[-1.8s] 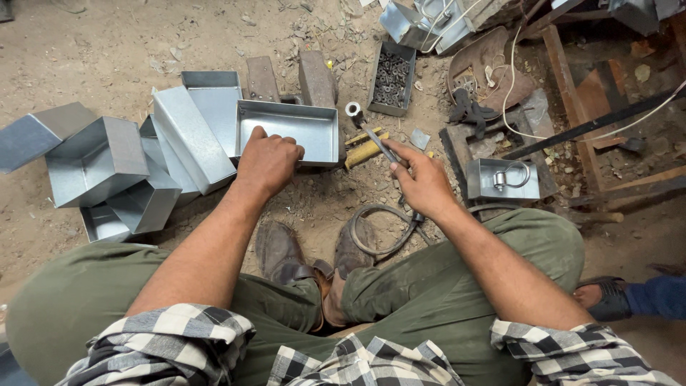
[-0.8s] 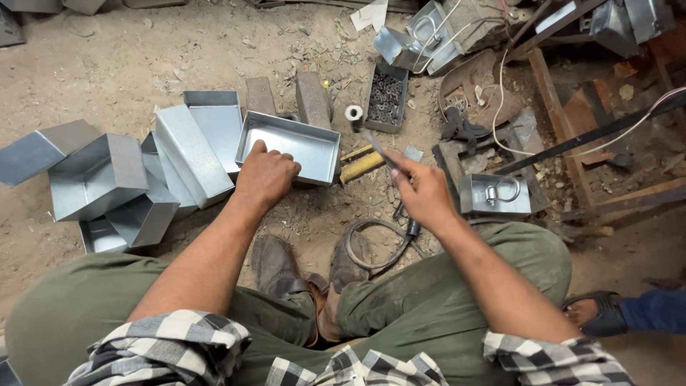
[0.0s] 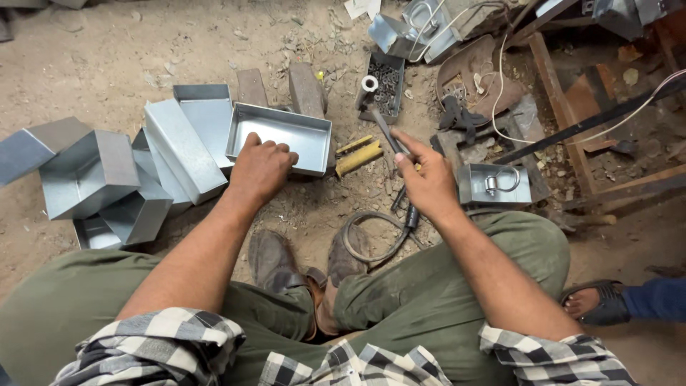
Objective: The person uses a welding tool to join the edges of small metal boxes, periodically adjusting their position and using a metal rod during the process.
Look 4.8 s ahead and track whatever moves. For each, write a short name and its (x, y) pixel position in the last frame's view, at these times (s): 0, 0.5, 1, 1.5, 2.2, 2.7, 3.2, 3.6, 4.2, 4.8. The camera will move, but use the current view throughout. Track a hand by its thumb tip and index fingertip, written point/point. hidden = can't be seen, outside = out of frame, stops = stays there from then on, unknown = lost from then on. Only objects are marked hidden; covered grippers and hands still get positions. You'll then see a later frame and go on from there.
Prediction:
open galvanized metal box: (280, 139) (303, 96) (304, 108) (301, 105) (275, 148) (274, 128) (277, 131) (278, 132) (275, 126) (278, 124)
small steel hammer: (388, 133) (400, 124) (360, 132) (360, 124) (373, 198) (316, 245) (316, 256) stops
black and yellow electrode holder: (413, 214) (413, 214) (413, 214) (413, 214) (413, 214) (413, 214) (413, 192) (412, 182) (418, 173) (368, 127)
left hand: (281, 162)/(286, 169) (295, 121)/(291, 114) (293, 142)/(290, 133) (293, 136)/(288, 128) (285, 128)/(289, 119) (289, 149)/(290, 106) (288, 147)/(290, 108) (290, 142)/(294, 113) (287, 139)/(289, 112) (303, 143)/(298, 115)
right hand: (397, 154)/(395, 124) (398, 155)/(406, 122) (371, 170)/(372, 138) (364, 165)/(361, 135) (361, 194)/(365, 181) (312, 266)/(311, 241) (395, 175)/(410, 173) (392, 194)/(422, 198) (396, 182)/(420, 192) (347, 168)/(359, 150)

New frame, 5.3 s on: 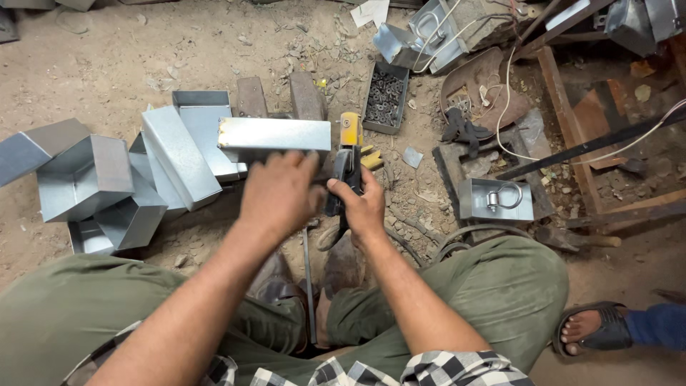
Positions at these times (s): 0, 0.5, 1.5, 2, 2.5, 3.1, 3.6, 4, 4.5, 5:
black and yellow electrode holder: (347, 165) (347, 143) (326, 144) (325, 146) (326, 149) (324, 148) (324, 148) (324, 149) (324, 150) (318, 150)
left hand: (322, 203)/(310, 175) (287, 153)/(283, 123) (286, 159)/(281, 133) stops

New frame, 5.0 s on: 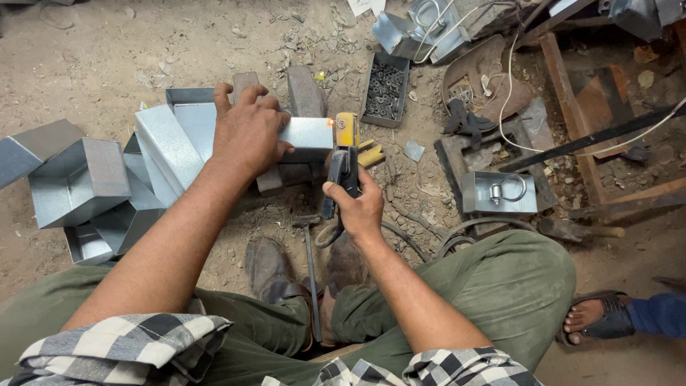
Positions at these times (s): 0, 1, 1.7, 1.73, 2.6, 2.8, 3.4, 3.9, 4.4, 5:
black and yellow electrode holder: (343, 165) hidden (354, 167) (354, 167) (350, 173) (350, 173) (351, 171) (360, 179) (353, 177) (349, 179)
left hand: (287, 153)/(286, 124) (287, 149)/(285, 127) (291, 151)/(292, 115) (295, 152)/(295, 113) (343, 224)/(321, 221) (342, 224)/(320, 224) (340, 222)/(324, 219) (346, 229)/(323, 223) (339, 230)/(318, 230) (337, 234)/(314, 236)
right hand: (328, 187)/(338, 167) (331, 186)/(341, 167) (340, 185)/(344, 172) (340, 185)/(344, 172) (337, 188)/(341, 183) (337, 189)/(341, 183) (341, 190)/(343, 172) (347, 191)/(349, 192) (339, 195)/(343, 189) (335, 198)/(340, 192)

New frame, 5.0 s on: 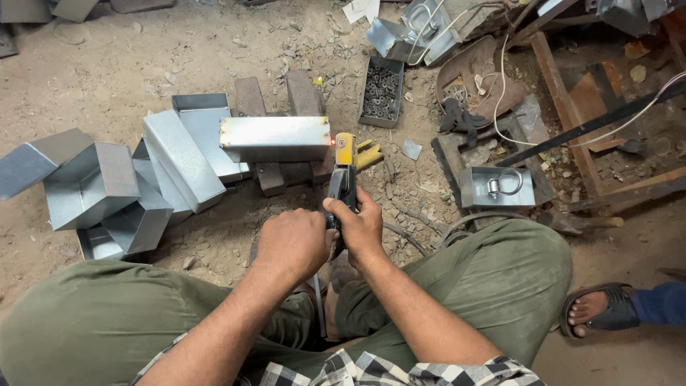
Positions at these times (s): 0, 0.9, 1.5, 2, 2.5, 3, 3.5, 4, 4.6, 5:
black and yellow electrode holder: (343, 182) (344, 185) (351, 179) (346, 177) (381, 162) (419, 175) (427, 158) (470, 150) (364, 186) (379, 158)
left hand: (333, 237)/(311, 241) (330, 234)/(315, 226) (343, 238)/(317, 236) (347, 240)/(323, 237) (346, 266)/(320, 256) (343, 277)/(330, 253) (346, 276)/(341, 248) (314, 283)/(303, 252) (44, 156)/(41, 174) outside
right hand: (329, 201)/(334, 196) (330, 201)/(332, 186) (341, 195)/(344, 194) (346, 192)/(340, 193) (365, 175)/(372, 172) (409, 179)/(431, 178) (417, 169)/(430, 169) (459, 152)/(457, 154) (367, 167)/(356, 178) (378, 148)/(370, 157)

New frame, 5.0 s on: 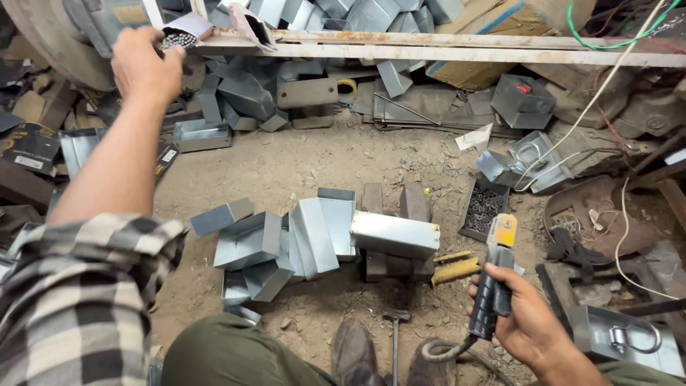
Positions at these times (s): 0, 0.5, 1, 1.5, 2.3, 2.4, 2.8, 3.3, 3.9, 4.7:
black and yellow electrode holder: (494, 274) (496, 299) (492, 291) (485, 305) (475, 330) (472, 338) outside stops
long thin welding rod: hidden hidden hidden hidden (346, 265) (360, 240) (324, 202) (256, 195) (256, 199) (245, 206)
left hand: (181, 56)/(164, 45) (201, 31)/(192, 25) (282, 56)/(278, 52) (283, 83)/(283, 85) (356, 238)/(367, 257) (370, 225)/(382, 241) (314, 154)/(313, 161) (247, 165)/(255, 164) (256, 172)/(259, 174) (238, 193)/(246, 194)
right hand: (491, 265)/(481, 271) (494, 294)/(483, 299) (480, 281)/(477, 288) (473, 300)/(472, 303) (455, 325)/(463, 329) (453, 335)/(484, 331) (390, 365)/(384, 326) outside outside outside

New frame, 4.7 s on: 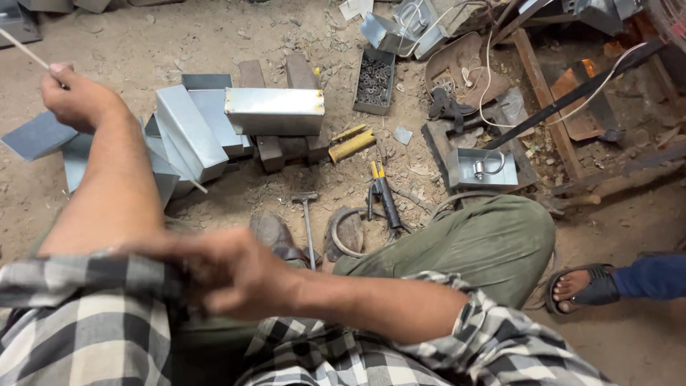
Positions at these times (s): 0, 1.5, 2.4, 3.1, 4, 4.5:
long thin welding rod: (75, 88) (170, 84) (253, 2) (346, 20) (364, 45) (367, 49)
left hand: (53, 68)/(68, 71) (189, 49)/(187, 57) (364, 208)/(357, 156) (389, 328)/(435, 268) (399, 269)/(410, 233) (415, 276)/(418, 260)
right hand: (185, 310)/(139, 258) outside outside (365, 6)/(354, 11) (375, 37)/(365, 40) (378, 44)/(367, 47)

